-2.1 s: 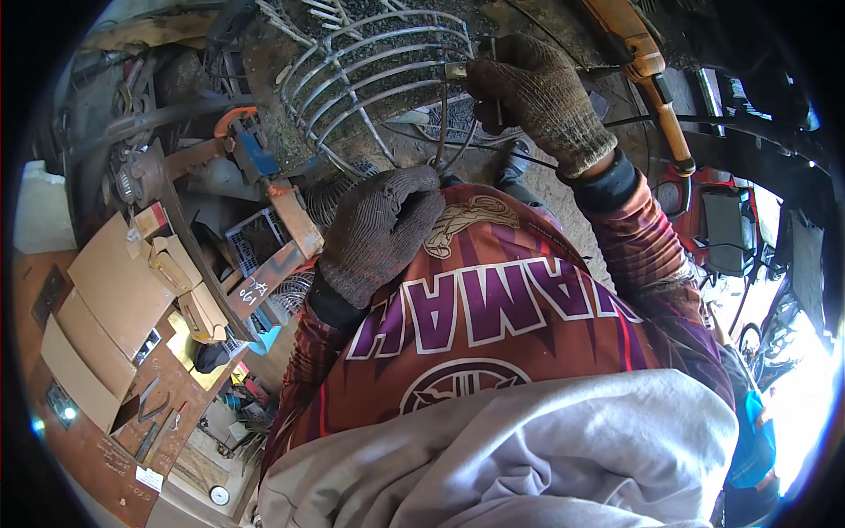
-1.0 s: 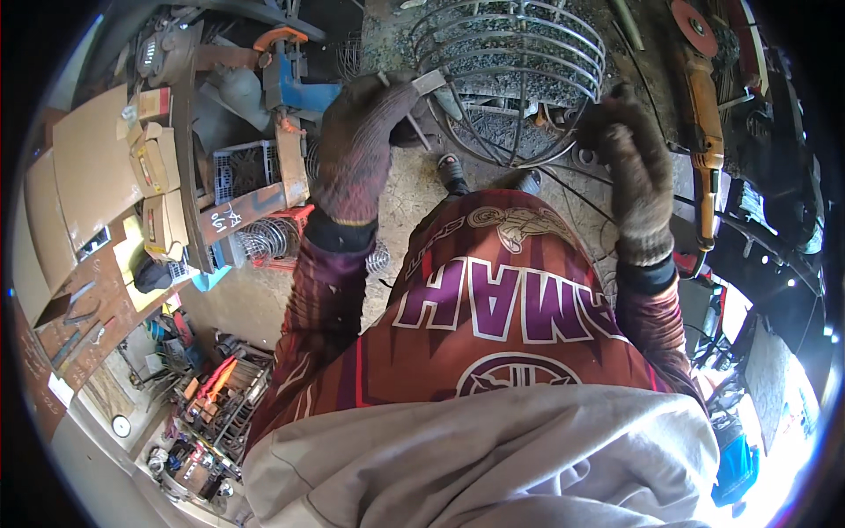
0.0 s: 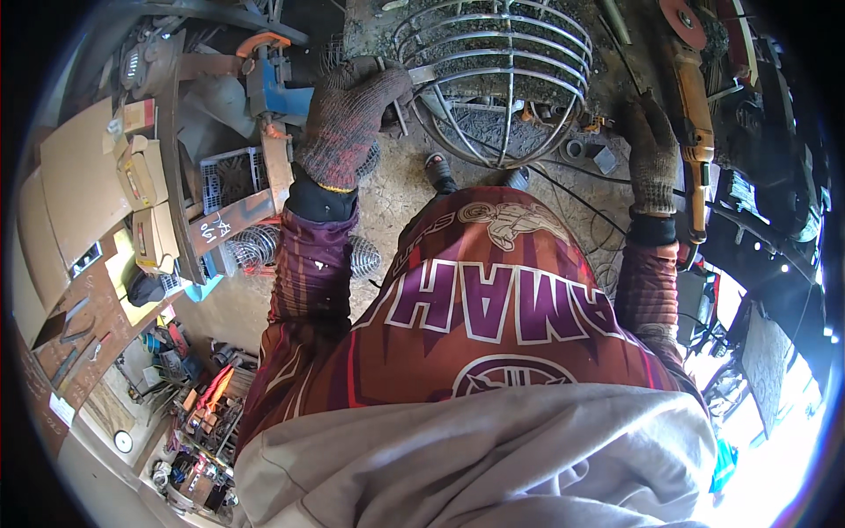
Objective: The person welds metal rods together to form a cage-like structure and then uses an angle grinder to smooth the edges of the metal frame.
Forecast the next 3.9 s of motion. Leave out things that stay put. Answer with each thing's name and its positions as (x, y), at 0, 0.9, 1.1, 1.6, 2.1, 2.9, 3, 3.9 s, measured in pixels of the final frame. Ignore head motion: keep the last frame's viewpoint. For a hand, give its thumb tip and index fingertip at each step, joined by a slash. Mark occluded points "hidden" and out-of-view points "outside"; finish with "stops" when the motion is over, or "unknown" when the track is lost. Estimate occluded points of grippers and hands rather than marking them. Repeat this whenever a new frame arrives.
small steel bending tool with rod handle: (413, 78) (349, 40) (359, 32) (363, 39) (367, 47) hidden hidden hidden
left hand: (400, 78)/(404, 79) (342, 43)/(346, 42) (362, 29)/(364, 27) (375, 43)/(362, 26) outside outside outside (530, 119)/(531, 65)
right hand: (636, 107)/(631, 99) (622, 101)/(622, 92) (619, 100)/(619, 92) (618, 101)/(617, 91) (642, 121)/(633, 113) (547, 244)/(559, 243) (550, 241)/(564, 240) (481, 158)/(595, 91)

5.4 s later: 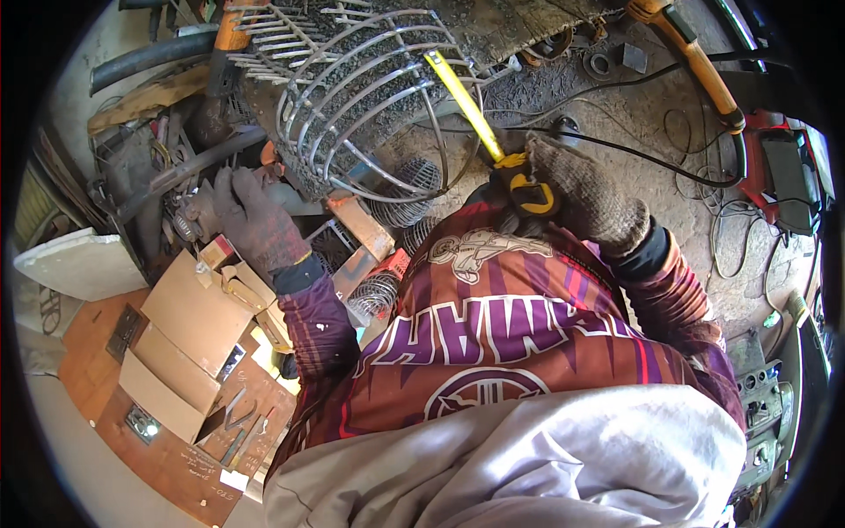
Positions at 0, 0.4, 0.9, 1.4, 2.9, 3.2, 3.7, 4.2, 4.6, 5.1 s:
yellow and black tape measure: (524, 186) (515, 207) (509, 205) (507, 207) (511, 201) (476, 217) (435, 245) (433, 237) stops
left hand: (240, 171)/(239, 161) (274, 157)/(271, 146) (278, 162)/(270, 155) (276, 161)/(271, 151) (281, 156)/(275, 147) (297, 139)/(289, 135) (312, 126)/(297, 114) (303, 128)/(298, 112) (308, 129)/(297, 113) (310, 126)/(301, 110)
right hand: (532, 194)/(511, 142) (520, 186)/(488, 174) (517, 191)/(478, 174) (515, 198)/(480, 168) (514, 182)/(490, 156) (470, 216)/(475, 171) (414, 252)/(445, 199) (414, 242)/(443, 200) (410, 239)/(447, 195) (416, 238)/(448, 191)

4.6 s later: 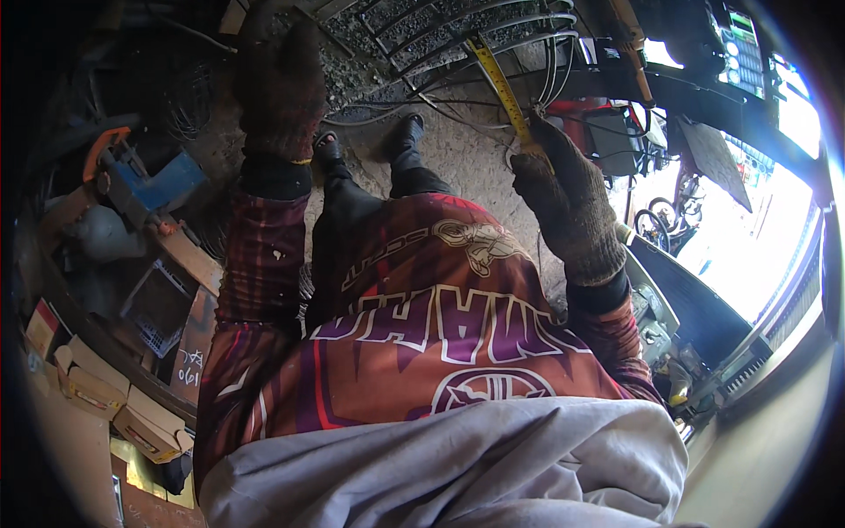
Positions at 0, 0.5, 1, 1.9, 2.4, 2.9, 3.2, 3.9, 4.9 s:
yellow and black tape measure: (531, 160) (533, 158) (534, 160) (544, 169) (444, 199) (290, 4) outside (545, 161) (573, 147)
left hand: (313, 21)/(290, 1) (312, 21)/(288, 4) (313, 18)/(291, 0) (308, 22)/(285, 1) (448, 195)/(443, 117) (352, 8)/outside outside (534, 141)/(530, 132) (212, 35)/(194, 43)
right hand: (519, 161)/(528, 126) (524, 160)/(531, 122) (525, 158)/(530, 121) (549, 175)/(543, 115) (429, 247)/(480, 123) (475, 221)/(530, 123) (493, 211)/(524, 137) (540, 189)/(576, 114) (583, 129)/(539, 125)

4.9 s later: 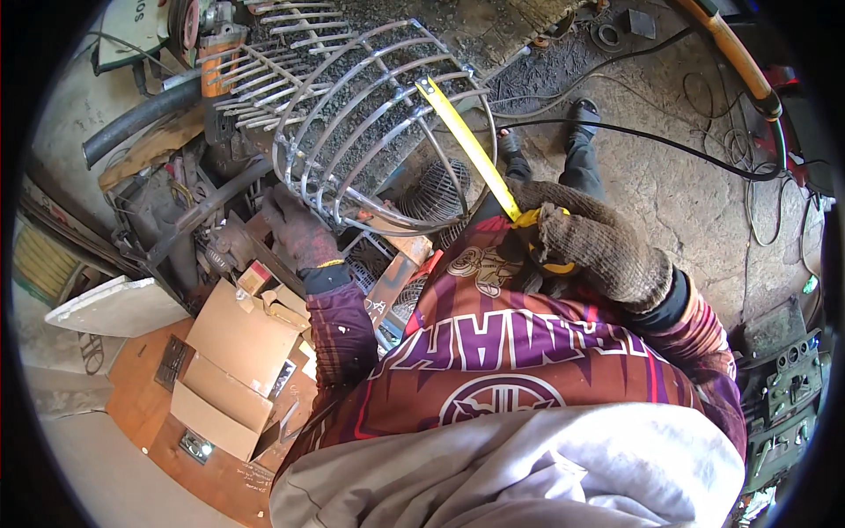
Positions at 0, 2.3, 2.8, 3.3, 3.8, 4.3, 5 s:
yellow and black tape measure: (545, 240) (483, 288) (491, 290) (484, 292) (556, 252) (549, 234) (541, 239)
left hand: (278, 188)/(280, 179) (318, 160)/(315, 138) (312, 164)/(311, 136) (316, 160)/(320, 141) (316, 162)/(318, 146) (305, 175)/(307, 166) (298, 178)/(303, 162)
right hand: (542, 219)/(507, 208) (464, 303)/(493, 243) (469, 298)/(500, 235) (456, 303)/(499, 236) (558, 242)/(553, 187) (561, 218)/(526, 196) (540, 226)/(519, 205)

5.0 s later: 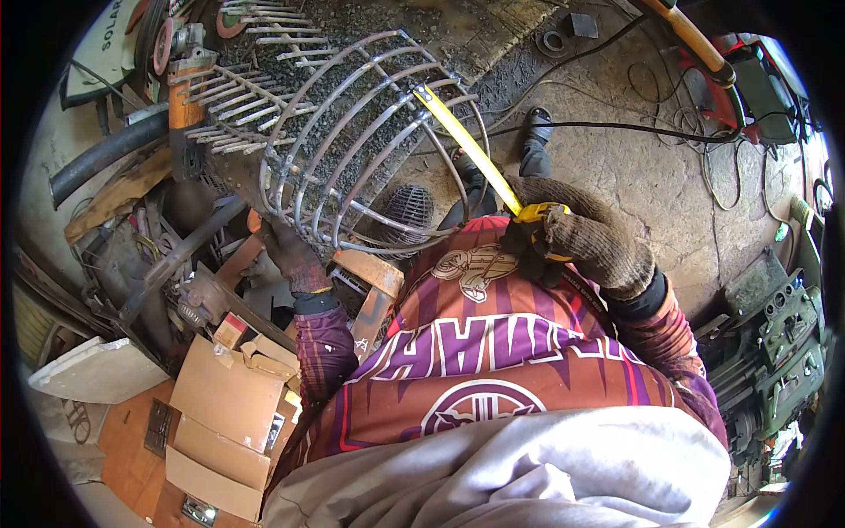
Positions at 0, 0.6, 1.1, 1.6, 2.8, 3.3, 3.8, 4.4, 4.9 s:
yellow and black tape measure: (544, 232) (540, 233) (529, 257) (501, 289) (504, 283) (507, 284) (506, 285) (531, 294) (532, 284)
left hand: (270, 216)/(273, 198) (266, 221)/(270, 198) (282, 202)/(280, 189) (298, 184)/(294, 169) (277, 208)/(275, 179) (309, 184)/(296, 168) (310, 185)/(296, 171) (310, 245)/(295, 228) (283, 260)/(262, 237)
right hand: (545, 218)/(513, 205) (541, 228)/(510, 210) (524, 288)/(512, 209) (478, 307)/(494, 240) (483, 297)/(496, 238) (482, 296)/(503, 235) (482, 296)/(501, 235) (506, 302)/(528, 236) (502, 298)/(535, 226)

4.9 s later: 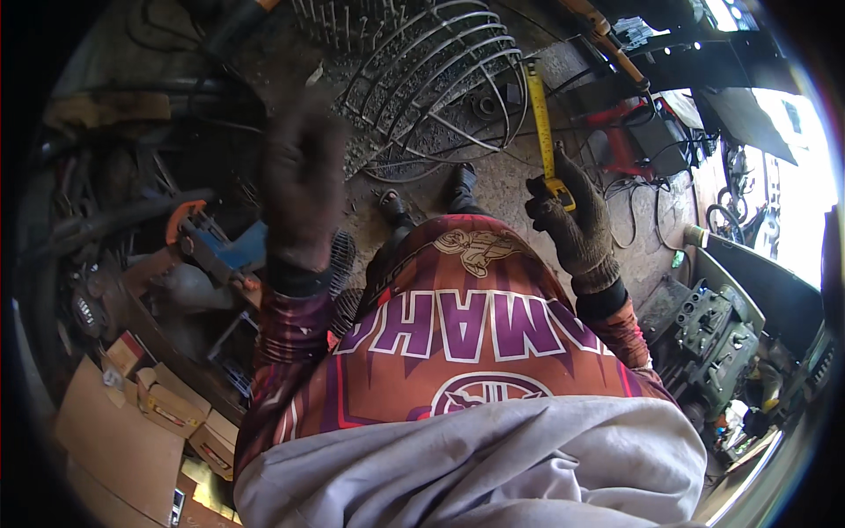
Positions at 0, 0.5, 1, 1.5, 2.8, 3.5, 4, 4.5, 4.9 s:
yellow and black tape measure: (557, 195) (470, 213) (273, 83) (291, 58) (301, 57) stops
left hand: (340, 121)/(324, 93) (476, 202)/(482, 151) (299, 86)/(266, 60) (317, 60)/(283, 43) (373, 140)/(363, 125) (368, 143)/(358, 126) (276, 146)/(257, 149) (260, 167)/(250, 171) (245, 185)/(237, 184)
right hand: (538, 207)/(552, 155) (451, 261)/(471, 143) (516, 202)/(545, 155) (526, 212)/(549, 177) (512, 203)/(522, 173) (501, 184)/(507, 156) (547, 141)/(544, 121) (538, 134)/(522, 120) (545, 125)/(529, 121)

